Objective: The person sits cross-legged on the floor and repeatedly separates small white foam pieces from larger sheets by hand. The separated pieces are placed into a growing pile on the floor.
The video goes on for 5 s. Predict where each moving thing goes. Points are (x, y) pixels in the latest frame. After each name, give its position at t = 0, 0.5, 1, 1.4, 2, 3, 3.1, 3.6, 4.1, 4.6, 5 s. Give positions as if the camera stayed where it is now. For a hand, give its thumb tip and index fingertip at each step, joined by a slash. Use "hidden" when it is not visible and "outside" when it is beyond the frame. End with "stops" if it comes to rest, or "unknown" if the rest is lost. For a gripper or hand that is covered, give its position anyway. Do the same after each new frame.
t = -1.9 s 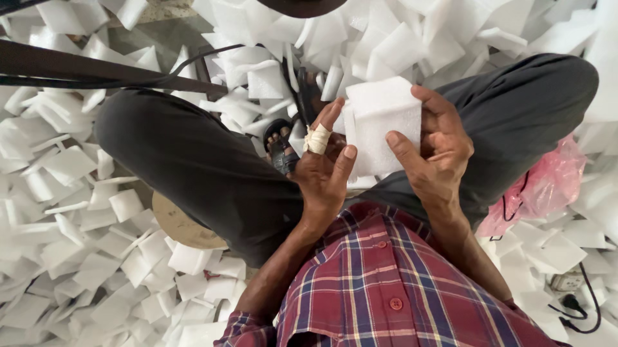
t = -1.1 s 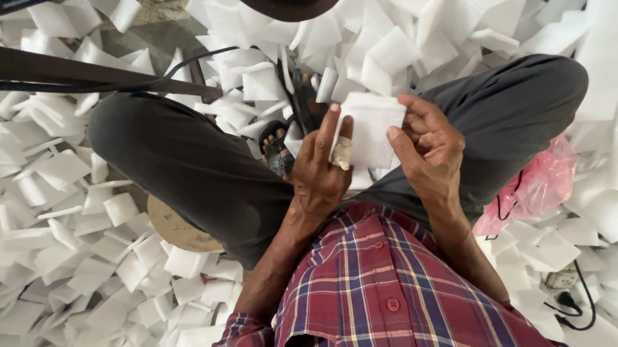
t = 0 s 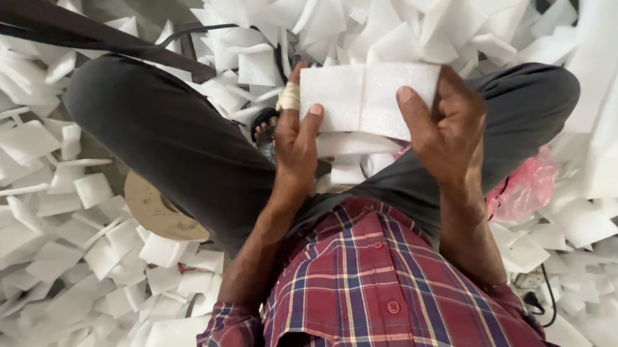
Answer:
folded white foam piece: (367, 99) (347, 17) outside (359, 43) (375, 62) (382, 66) (379, 60) (382, 59) (376, 60) (384, 73) (383, 72)
flat white foam square: (352, 145) (334, 85) hidden hidden hidden hidden hidden hidden hidden (360, 30) (361, 29)
left hand: (317, 106)/(301, 64) (288, 27)/outside (313, 17)/(306, 12) (332, 73)/(304, 31) (352, 89)/(340, 45) (372, 87)/(364, 37) (371, 91)/(355, 33) (361, 80)/(342, 23) (349, 72)/(346, 55) (352, 92)/(388, 52) (345, 89)/(377, 47)
right hand: (405, 89)/(404, 75) outside/(450, 27) outside (398, 30)/(385, 22) (381, 71)/(378, 57) (379, 74)/(373, 64) (377, 80)/(373, 64) (400, 58)/(390, 51) (456, 37)/(418, 41) (434, 43)/(392, 57) (422, 69)/(404, 59)

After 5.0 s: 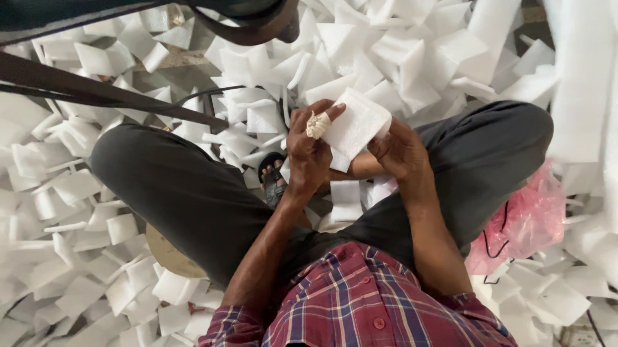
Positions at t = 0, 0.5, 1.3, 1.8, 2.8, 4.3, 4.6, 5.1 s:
folded white foam piece: (355, 123) (325, 57) (386, 121) (420, 127) (390, 140) (387, 159) (386, 158) (393, 151)
flat white foam square: (328, 93) (284, 99) (319, 116) (335, 116) (356, 133) (355, 155) (352, 156) (354, 145)
left hand: (322, 138)/(340, 105) (290, 114)/(271, 89) (307, 119)/(309, 104) (331, 127)/(323, 107) (357, 147)/(353, 111) (343, 137)/(351, 125) (346, 137)/(351, 130) (356, 147)/(351, 121)
right hand: (392, 120)/(377, 112) (362, 63)/(353, 49) (421, 130)/(409, 116) (437, 135)/(446, 120) (389, 146)/(421, 114) (388, 163)/(406, 125) (386, 161)/(410, 125) (392, 154)/(421, 118)

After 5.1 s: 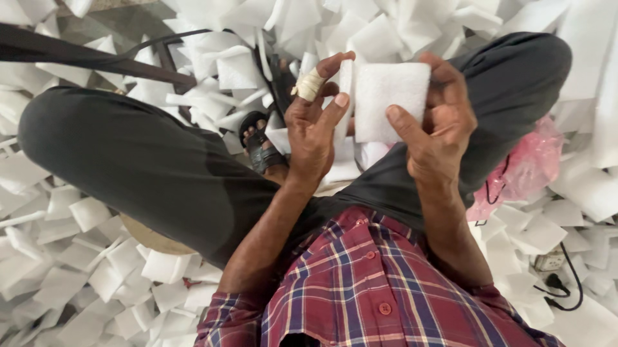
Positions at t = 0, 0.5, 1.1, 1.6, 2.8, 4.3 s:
folded white foam piece: (391, 101) (388, 92) (357, 98) (348, 94) (340, 49) (350, 2)
flat white foam square: (345, 96) (348, 87) (323, 105) (313, 101) (304, 64) outside
left hand: (347, 99)/(339, 65) (356, 100)/(342, 56) (304, 105)/(318, 68) (255, 116)/(292, 64) (244, 63)/(292, 9) (293, 19)/outside
right hand: (391, 105)/(426, 56) (387, 98)/(424, 55) (353, 102)/(378, 51) (346, 101)/(367, 48) (337, 62)/(355, 4) outside

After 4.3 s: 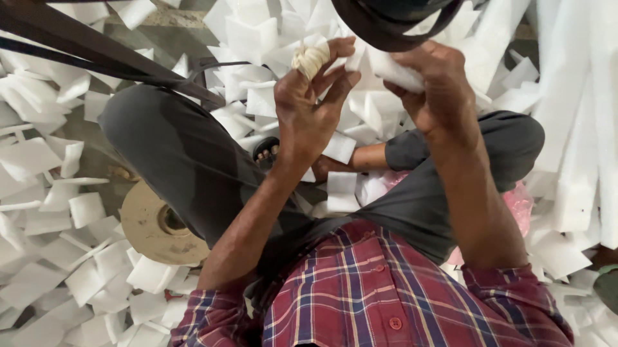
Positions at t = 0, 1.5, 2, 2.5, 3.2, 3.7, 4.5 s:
folded white foam piece: (396, 69) (415, 179) (413, 181) (426, 176) (419, 169) (397, 168) (391, 165)
flat white foam square: (355, 56) (389, 178) (387, 178) (397, 173) (385, 153) (363, 151) (362, 161)
left hand: (355, 74)/(345, 43) (389, 207)/(387, 179) (391, 206)/(391, 177) (384, 188)/(390, 169) (379, 178)/(377, 136) (361, 166)/(359, 134) (348, 165)/(354, 133)
right hand: (401, 48)/(398, 47) (426, 176)/(428, 150) (418, 180)/(423, 156) (442, 170)/(438, 146) (434, 215)/(449, 156) (409, 172)/(423, 140) (393, 150)/(393, 134)

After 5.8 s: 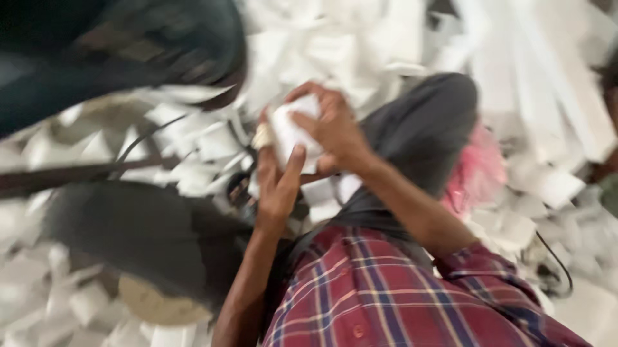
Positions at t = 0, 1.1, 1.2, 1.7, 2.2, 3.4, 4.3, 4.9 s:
folded white foam piece: (297, 133) (336, 166) (343, 160) (325, 180) (285, 141) (309, 149) (261, 104) (349, 166)
flat white foam square: (274, 135) (319, 167) (321, 162) (296, 179) (252, 146) (286, 159) (232, 118) (324, 162)
left hand: (297, 153)/(268, 121) (354, 188)/(321, 152) (352, 192)/(314, 140) (319, 212)/(293, 153) (267, 148)/(247, 128) (263, 159)/(282, 150) (260, 151)/(253, 127) (322, 196)/(317, 175)
right hand: (294, 117)/(292, 105) (333, 154)/(331, 143) (339, 150)/(335, 140) (356, 156)/(336, 155) (300, 164)/(300, 129) (338, 152)/(328, 131) (284, 121)/(286, 100) (360, 170)/(368, 167)

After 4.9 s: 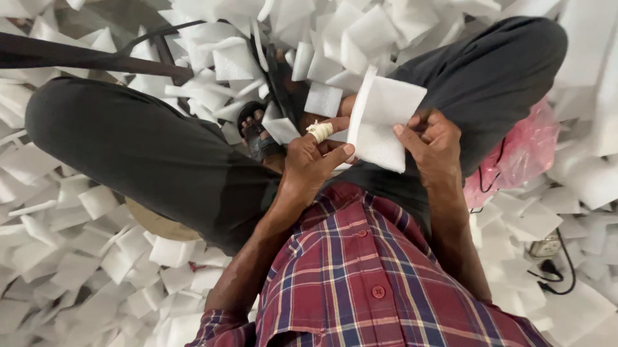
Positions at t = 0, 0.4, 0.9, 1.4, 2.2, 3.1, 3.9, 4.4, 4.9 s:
folded white foam piece: (388, 120) (382, 123) (378, 115) (367, 125) (361, 134) (324, 100) (297, 60) hidden hidden
flat white foam square: (360, 111) (353, 121) (347, 124) (340, 121) (346, 114) hidden hidden hidden hidden
left hand: (351, 148)/(349, 124) (354, 145)/(349, 127) (351, 141)/(346, 127) (334, 128)/(334, 117) (343, 114)/(346, 114) (332, 102)/(333, 108) (269, 99)/(280, 89) (310, 111)/(312, 109) (317, 114)/(320, 117)
right hand: (399, 128)/(409, 126) (396, 124)/(402, 115) (406, 109)/(399, 101) (388, 130)/(392, 124) (383, 134)/(379, 106) outside (303, 112)/(313, 75) (461, 71)/(462, 70) (463, 91)/(466, 97)

